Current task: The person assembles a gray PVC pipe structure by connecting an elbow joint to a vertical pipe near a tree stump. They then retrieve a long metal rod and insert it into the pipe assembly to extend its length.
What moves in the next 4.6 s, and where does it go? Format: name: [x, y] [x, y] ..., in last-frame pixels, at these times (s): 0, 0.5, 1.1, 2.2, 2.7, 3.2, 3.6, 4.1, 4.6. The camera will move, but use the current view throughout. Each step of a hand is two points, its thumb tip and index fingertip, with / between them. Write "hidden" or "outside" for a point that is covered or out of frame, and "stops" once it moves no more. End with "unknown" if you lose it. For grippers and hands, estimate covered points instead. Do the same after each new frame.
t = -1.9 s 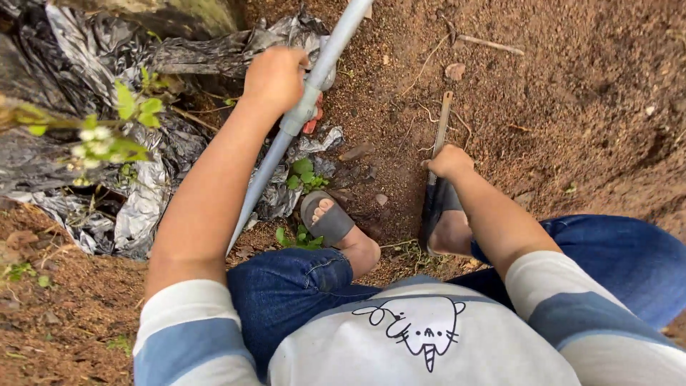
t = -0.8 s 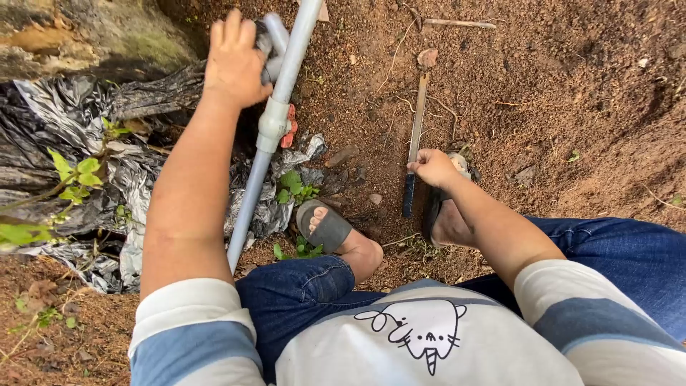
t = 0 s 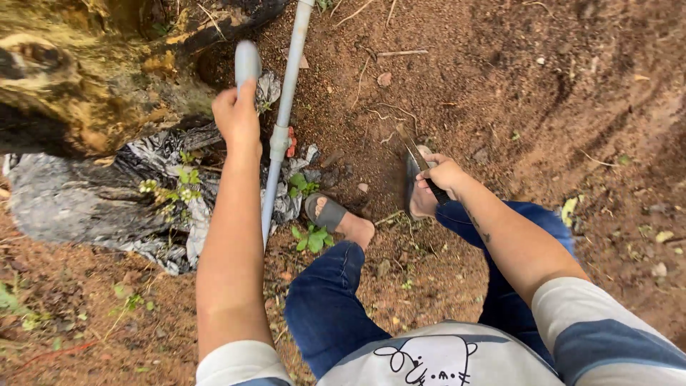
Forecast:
hacksaw blade with black handle: [419, 161] [519, 219] outside outside outside outside outside outside outside
small gray PVC elbow fitting: [248, 66] [252, 278] [197, 317] hidden hidden [613, 362] outside outside outside
left hand: [248, 86]/[249, 104] [260, 297]/[262, 301] [192, 332]/[179, 354] unknown
right hand: [424, 174]/[426, 158] [521, 256]/[518, 233] outside outside outside outside outside outside outside

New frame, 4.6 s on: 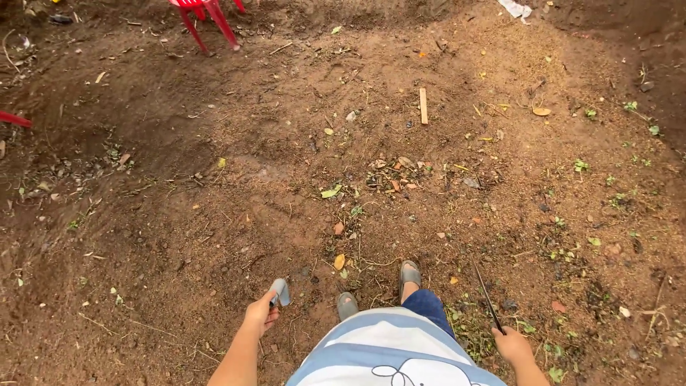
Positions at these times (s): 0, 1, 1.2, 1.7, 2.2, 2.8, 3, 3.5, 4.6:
hacksaw blade with black handle: [488, 300] [561, 202] [536, 179] [503, 143] [485, 79] outside outside outside hidden
small gray PVC elbow fitting: [279, 291] [349, 208] [341, 223] [307, 163] [310, 105] [295, 27] [278, 33] outside [283, 29]
left hand: [274, 291]/[277, 302] [350, 209]/[349, 220] [340, 218]/[343, 234] [305, 163]/[309, 174] [307, 96]/[313, 118] [301, 28]/[299, 39] [280, 31]/[278, 43] outside [281, 20]/[285, 38]
right hand: [493, 327]/[501, 327] [564, 217]/[575, 222] [536, 193]/[545, 196] [500, 161]/[506, 172] [484, 92]/[495, 106] outside outside/[458, 1] outside outside

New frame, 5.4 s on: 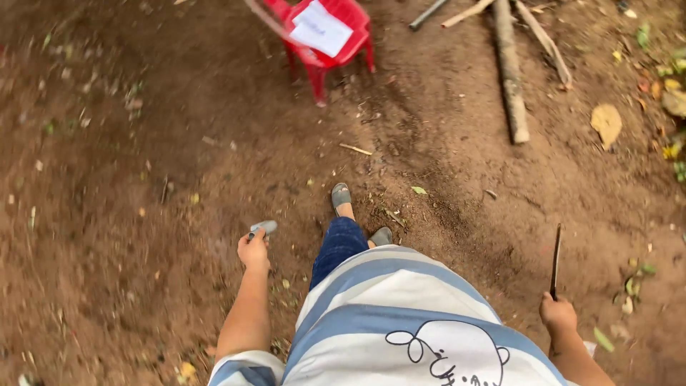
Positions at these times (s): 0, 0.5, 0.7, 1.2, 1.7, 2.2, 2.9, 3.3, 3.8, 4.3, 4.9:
hacksaw blade with black handle: [555, 264] [517, 200] [518, 193] [608, 152] [614, 14] [522, 13] [487, 49] [493, 71] [500, 70] [507, 69] outside
small gray PVC elbow fitting: [264, 227] [305, 151] [322, 115] [409, 49] [423, 1] outside outside [450, 6] [459, 6] stops
straight dark gray pipe: [429, 13] [429, 13] [429, 13] [429, 13] [429, 13] [429, 13] [429, 13] [429, 13] [434, 20] [435, 7] outside
left hand: [260, 229]/[257, 233] [308, 149]/[298, 151] [325, 116]/[313, 115] [416, 38]/[402, 42] outside/[413, 2] outside outside [449, 4]/[443, 8] [426, 25]/[417, 26] [428, 16]/[424, 22] outside
right hand: [545, 288]/[550, 295] [509, 228]/[511, 236] [508, 217]/[505, 225] [595, 166]/[593, 179] [614, 29]/[613, 43] [526, 22]/[519, 35] [505, 52]/[504, 63] [510, 69]/[511, 80] unknown

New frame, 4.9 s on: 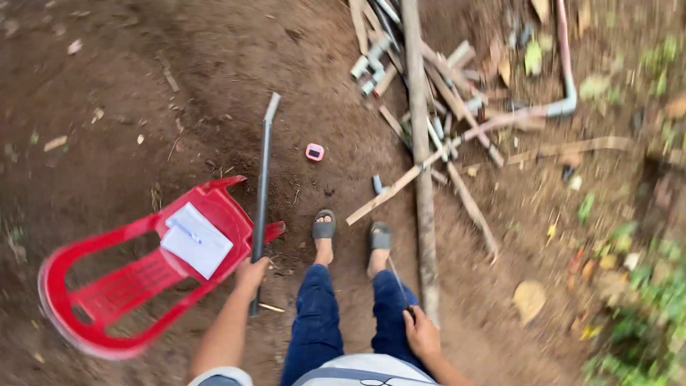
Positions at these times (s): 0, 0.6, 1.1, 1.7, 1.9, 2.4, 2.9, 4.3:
hacksaw blade with black handle: [401, 287] [425, 229] [229, 365] [103, 341] outside outside outside outside
straight dark gray pipe: [262, 209] outside outside outside outside outside outside outside
left hand: [266, 259]/[265, 265] outside outside outside outside unknown
right hand: [403, 313]/[405, 307] [433, 245]/[439, 232] [259, 368]/[263, 343] [114, 348]/[116, 327] outside outside outside outside

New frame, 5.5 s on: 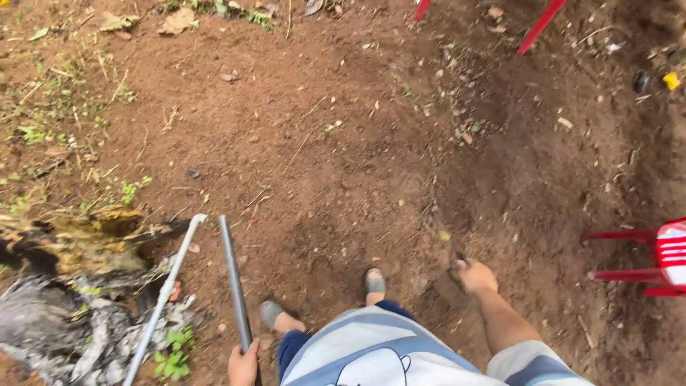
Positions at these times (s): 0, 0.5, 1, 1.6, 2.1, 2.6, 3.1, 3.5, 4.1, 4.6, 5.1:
hacksaw blade with black handle: [454, 252] [364, 266] [364, 245] [331, 220] [279, 257] [274, 254] [283, 265] [269, 232] [306, 223] stops
straight dark gray pipe: [238, 300] [168, 313] [198, 291] [231, 248] [248, 256] [252, 261] [256, 261] [251, 255] [250, 238] [257, 235] [248, 241]
long light gray PVC pipe with valve and elbow: [166, 292] [166, 292] [166, 292] [166, 292] [166, 292] [166, 292] [166, 292] [166, 292] [166, 292] [184, 255] [205, 219]
left hand: [255, 339]/[252, 352] [186, 339]/[187, 350] [218, 305]/[224, 314] [254, 270]/[253, 278] [282, 271]/[281, 278] [256, 264]/[255, 274] [243, 238]/[243, 246] [245, 240]/[244, 244] [242, 226]/[242, 228] [207, 229]/[200, 223] [203, 227]/[193, 217]
right hand: [456, 259]/[461, 259] [377, 289]/[382, 293] [376, 259]/[381, 260] [340, 241]/[343, 244] [294, 279]/[297, 284] [291, 276]/[295, 282] [294, 278]/[301, 281] [287, 247]/[288, 247] [267, 253]/[279, 246] [278, 253]/[284, 250] [270, 263]/[276, 260]

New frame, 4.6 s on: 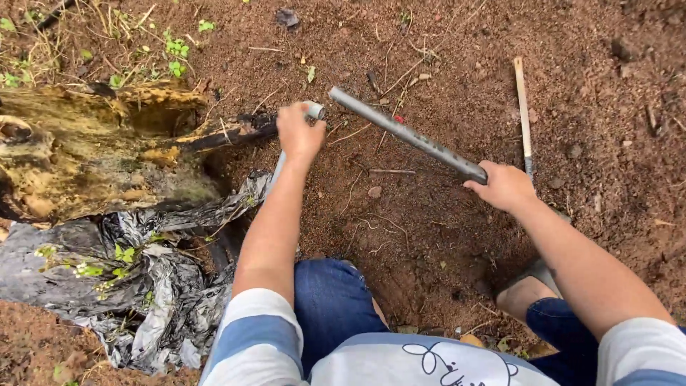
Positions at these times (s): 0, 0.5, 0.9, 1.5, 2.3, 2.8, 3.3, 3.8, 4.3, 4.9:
straight dark gray pipe: [420, 143] [397, 153] [395, 169] [395, 162] [406, 150] [406, 153] [424, 165] [424, 166] [428, 167] [419, 163]
long light gray PVC pipe with valve and elbow: [279, 169] [306, 108] [312, 107] [308, 105] [308, 106] [312, 107] [303, 107] [308, 110] [311, 110] [271, 213]
left hand: [325, 124]/[311, 109] [312, 120]/[293, 99] [312, 117]/[302, 98] [311, 118]/[303, 99] [312, 120]/[305, 101] [312, 120]/[305, 100] [306, 119]/[298, 102] [310, 120]/[303, 105] [314, 121]/[304, 105] [291, 161]/[271, 141]
right hand: [467, 185]/[477, 180] [444, 203]/[452, 196] [440, 213]/[449, 208] [440, 211]/[450, 206] [464, 195]/[470, 193] [461, 201]/[472, 202] [453, 190]/[466, 181] [485, 204]/[490, 204] [486, 206]/[492, 204] [463, 193]/[475, 189]

